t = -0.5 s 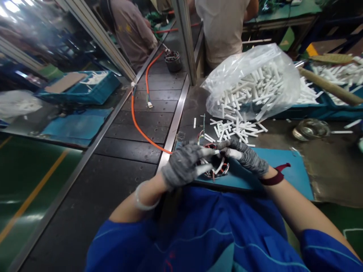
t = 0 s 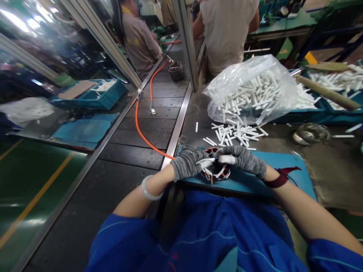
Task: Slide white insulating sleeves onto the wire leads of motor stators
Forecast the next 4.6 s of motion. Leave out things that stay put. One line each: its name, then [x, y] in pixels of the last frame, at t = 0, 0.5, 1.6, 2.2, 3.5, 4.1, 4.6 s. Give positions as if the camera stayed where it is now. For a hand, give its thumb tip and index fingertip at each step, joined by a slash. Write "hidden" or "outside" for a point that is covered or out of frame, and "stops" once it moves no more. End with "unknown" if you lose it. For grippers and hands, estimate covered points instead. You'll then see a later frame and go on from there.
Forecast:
white insulating sleeve: hidden hidden hidden hidden hidden [249, 147] [246, 172]
right hand: [218, 160]/[213, 158] [215, 164]/[211, 162] [246, 158]/[245, 156] [252, 151]/[252, 148] [232, 156]/[224, 156] [247, 146]/[248, 147] [245, 176]/[240, 170]

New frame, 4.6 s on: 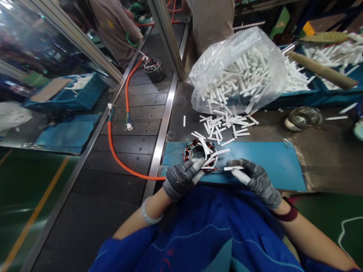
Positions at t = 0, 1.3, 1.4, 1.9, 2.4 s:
white insulating sleeve: [222, 152] [222, 152] [221, 151] [222, 152] [214, 154]
white insulating sleeve: [233, 168] [224, 170] [220, 168] [218, 169] [212, 172]
left hand: [202, 169]/[204, 160] [202, 170]/[204, 164] [202, 170]/[204, 164] [203, 176]/[200, 157] [197, 181]/[196, 168]
right hand: [232, 171]/[228, 166] [218, 172]/[212, 166] [217, 170]/[213, 169] [236, 155]/[225, 165] [239, 166]/[236, 163]

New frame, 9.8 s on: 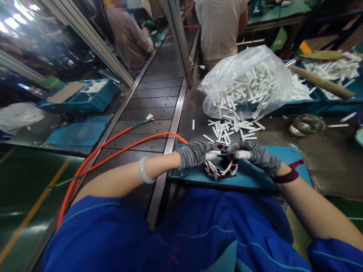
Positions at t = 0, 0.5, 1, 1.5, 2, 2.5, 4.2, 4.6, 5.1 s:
white insulating sleeve: hidden hidden hidden hidden hidden [246, 146] [249, 163] stops
white insulating sleeve: hidden hidden hidden hidden hidden hidden [250, 137] [261, 140] [259, 177]
left hand: [216, 155]/[216, 153] [217, 157]/[221, 154] [217, 159]/[211, 158] [226, 167]/[226, 154] [213, 175]/[211, 161] [209, 174]/[216, 161] [226, 179]/[227, 160] [223, 172]/[227, 167] [224, 174]/[228, 169]
right hand: [231, 156]/[225, 153] [222, 159]/[219, 158] unknown

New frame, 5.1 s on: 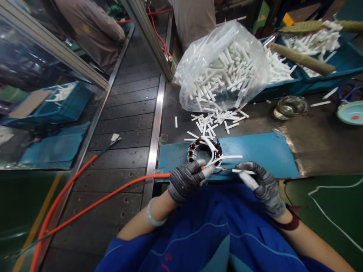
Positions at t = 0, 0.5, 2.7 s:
white insulating sleeve: [243, 172] [227, 176] hidden
right hand: [238, 172]/[236, 169] [227, 176]/[221, 174] [252, 161]/[249, 156]

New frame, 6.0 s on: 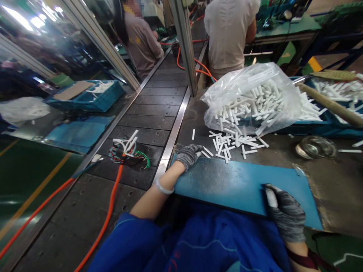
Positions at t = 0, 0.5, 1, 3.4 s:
left hand: [201, 153]/[203, 149] [210, 159]/[209, 158] [211, 159]/[216, 149] [216, 150]/[213, 145]

